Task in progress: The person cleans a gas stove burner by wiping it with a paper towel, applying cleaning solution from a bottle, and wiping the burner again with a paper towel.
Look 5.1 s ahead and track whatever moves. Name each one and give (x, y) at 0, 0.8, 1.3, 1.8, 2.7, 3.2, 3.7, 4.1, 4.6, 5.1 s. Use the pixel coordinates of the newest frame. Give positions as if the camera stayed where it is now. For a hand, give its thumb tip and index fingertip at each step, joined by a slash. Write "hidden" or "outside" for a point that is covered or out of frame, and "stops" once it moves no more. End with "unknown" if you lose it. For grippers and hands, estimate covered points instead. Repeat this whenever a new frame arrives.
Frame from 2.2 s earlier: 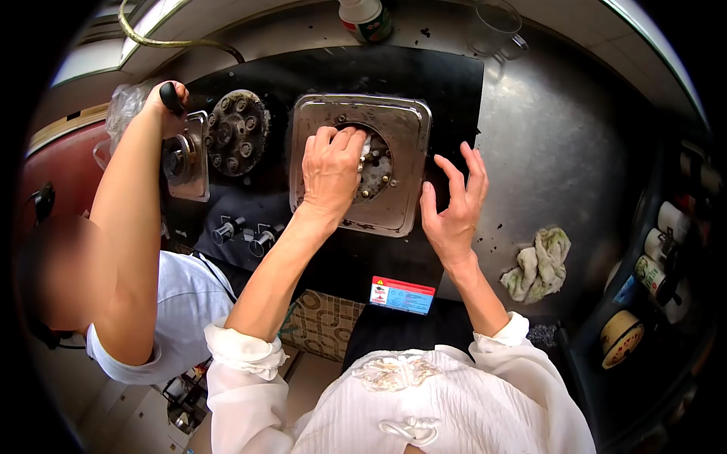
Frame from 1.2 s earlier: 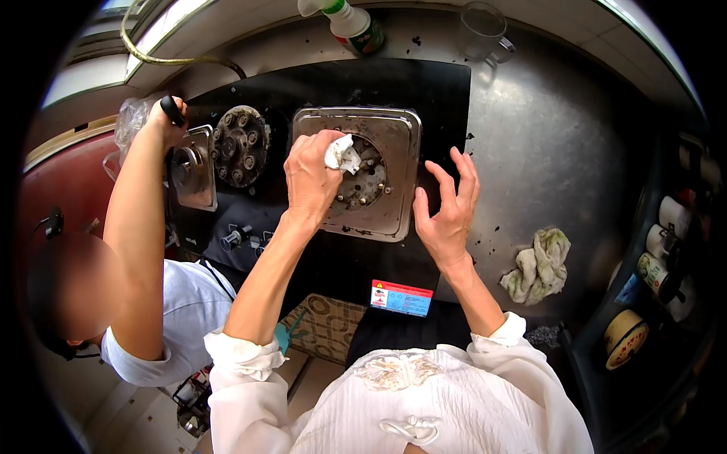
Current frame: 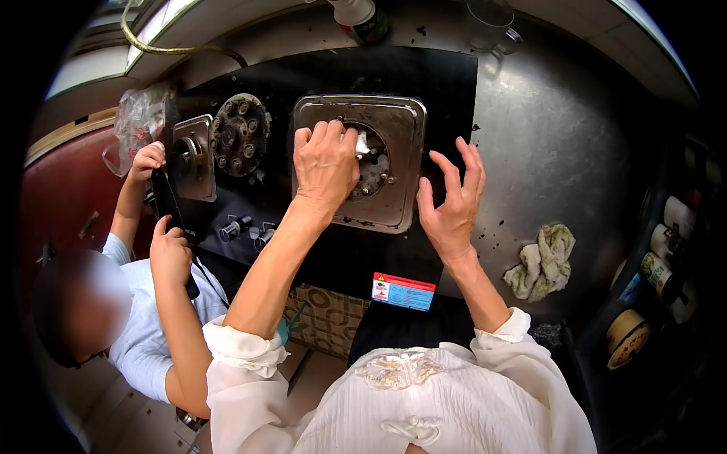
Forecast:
white paper towel: (361, 144) (357, 148) (303, 166) (316, 257) (437, 329) (489, 320) (528, 340) (526, 358) (495, 331) (419, 265)
white and green spray bottle: (359, 16) (359, 16) (359, 16) (359, 16) (359, 16) (359, 16) (359, 16) (354, 9) (232, 205) (282, 262)
left hand: (343, 153)/(350, 137) (338, 149)/(343, 140) (288, 157)/(283, 152) (297, 242)/(301, 229) (428, 323)/(433, 315) (468, 341)/(493, 323) (443, 91)/(403, 56) outside (164, 161)/(101, 48) (301, 209)/(293, 190)

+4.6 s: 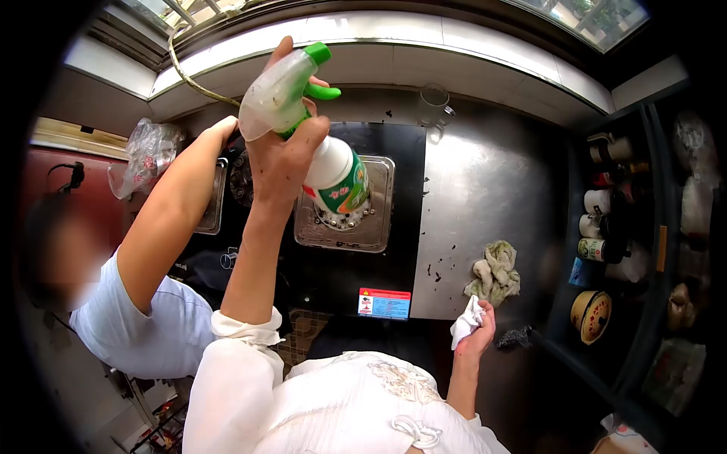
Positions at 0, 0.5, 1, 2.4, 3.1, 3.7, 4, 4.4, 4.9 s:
white paper towel: (467, 322) (397, 270) stops
white and green spray bottle: (324, 162) (295, 263) (306, 234) (296, 251) (298, 257) (310, 252) (302, 249) (298, 243) (298, 229)
left hand: (326, 120)/(316, 62) (315, 220)/(308, 209) (337, 200)/(326, 194) (323, 206)/(314, 195) (327, 214)/(317, 205) (336, 206)/(329, 197) (319, 200)/(310, 195) (324, 191)/(314, 188) (331, 180)/(321, 179)
right hand: (478, 315)/(479, 301) (401, 274)/(395, 264) (395, 278)/(392, 264) stops

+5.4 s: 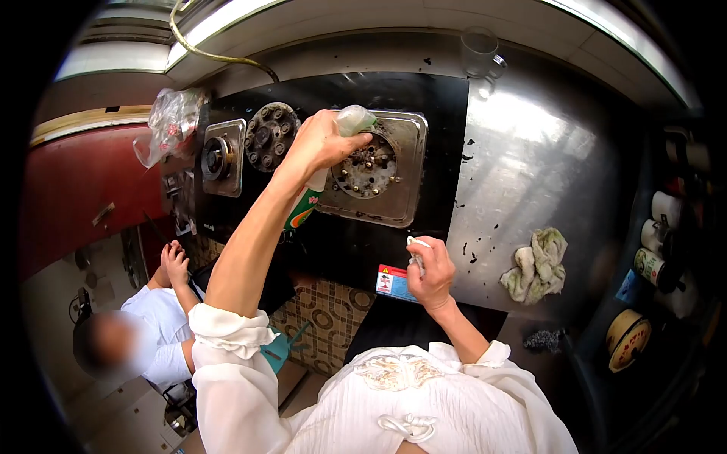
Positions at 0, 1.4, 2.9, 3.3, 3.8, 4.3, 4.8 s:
white paper towel: (416, 253) (416, 252) (415, 254) (414, 253) (421, 256) (458, 271) (477, 266)
white and green spray bottle: (314, 184) (285, 214) (323, 282) (312, 285) (333, 292) (355, 258) (358, 195)
left hand: (367, 140)/(358, 129) (316, 159)/(305, 167) (349, 235)/(342, 224) (325, 233)/(320, 225) (356, 242)/(350, 234) (397, 203)/(387, 188) (411, 140)/(395, 134)
right hand: (418, 260)/(413, 246) (417, 261)/(413, 246) (418, 260)/(411, 247) (418, 260)/(412, 248) (424, 261)/(417, 249) (463, 267)/(458, 255) (482, 264)/(479, 251)

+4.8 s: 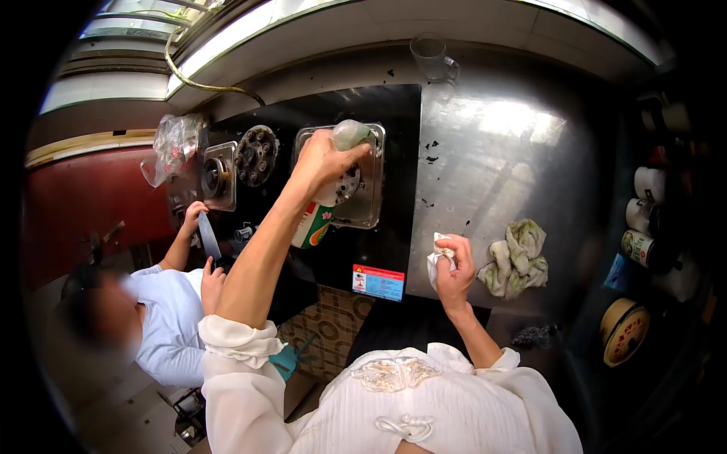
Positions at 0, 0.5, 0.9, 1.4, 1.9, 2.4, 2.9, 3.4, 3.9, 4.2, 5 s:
white paper towel: (440, 259) (438, 256) (442, 258) (446, 262) (493, 269) (475, 256) (373, 236) (277, 192) (304, 175) (307, 155) (300, 178)
white and green spray bottle: (323, 199) (286, 173) (280, 180) (304, 166) (498, 149) (491, 167) stops
left hand: (363, 146)/(353, 143) (334, 133)/(316, 131) (330, 146)/(318, 138) (319, 100)/(312, 98) (531, 148)/(508, 125) (479, 192)/(457, 153) (354, 233)/(359, 227) (282, 197)/(277, 189) (297, 176)/(300, 170) (299, 162)/(300, 157) (297, 174)/(297, 172)

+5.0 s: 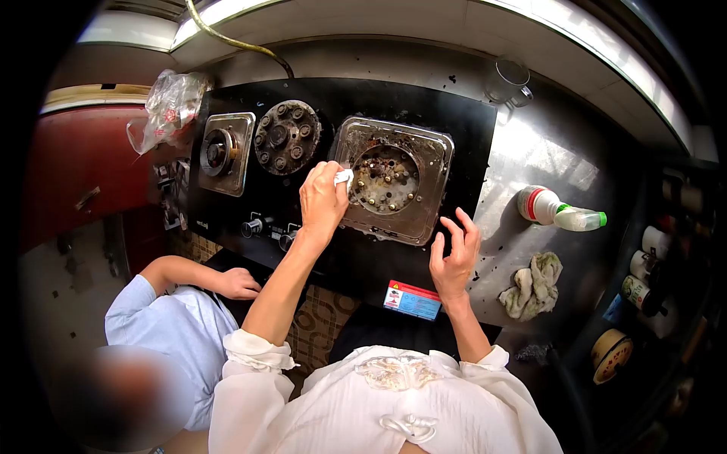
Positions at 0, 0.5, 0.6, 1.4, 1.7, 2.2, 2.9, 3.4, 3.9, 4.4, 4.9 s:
white paper towel: (344, 177) (351, 157) (347, 175) (334, 213) (348, 198) (346, 192) (345, 200) (336, 200) (366, 209) (348, 197) (373, 224)
left hand: (341, 172)/(340, 170) (341, 161)/(342, 158) (340, 169)/(340, 165) (331, 207)/(329, 206) (340, 194)/(340, 191) (345, 190)/(342, 186) (346, 197)/(345, 191) (340, 197)/(337, 191) (360, 204)/(363, 202) (346, 192)/(345, 188) (367, 222)/(372, 218)

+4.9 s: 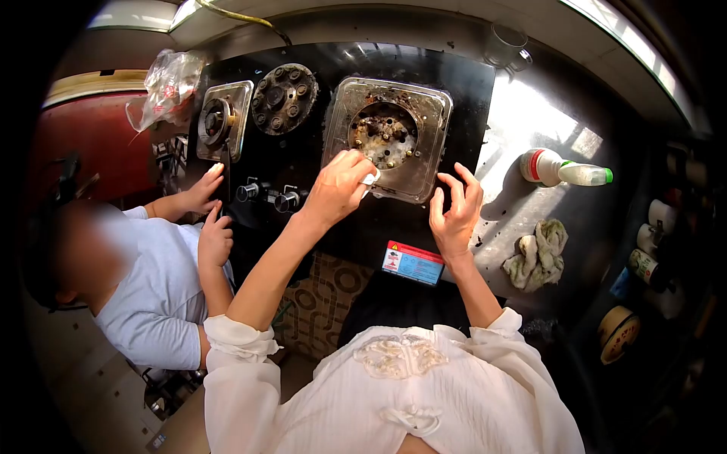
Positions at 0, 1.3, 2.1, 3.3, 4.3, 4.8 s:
white paper towel: (370, 179) (384, 196) (391, 197) (338, 205) (377, 190) (376, 185)
left hand: (363, 177)/(369, 173) (386, 190)/(378, 189) (391, 190)/(382, 189) (332, 195)/(320, 195) (368, 183)/(365, 178) (375, 186)/(373, 174)

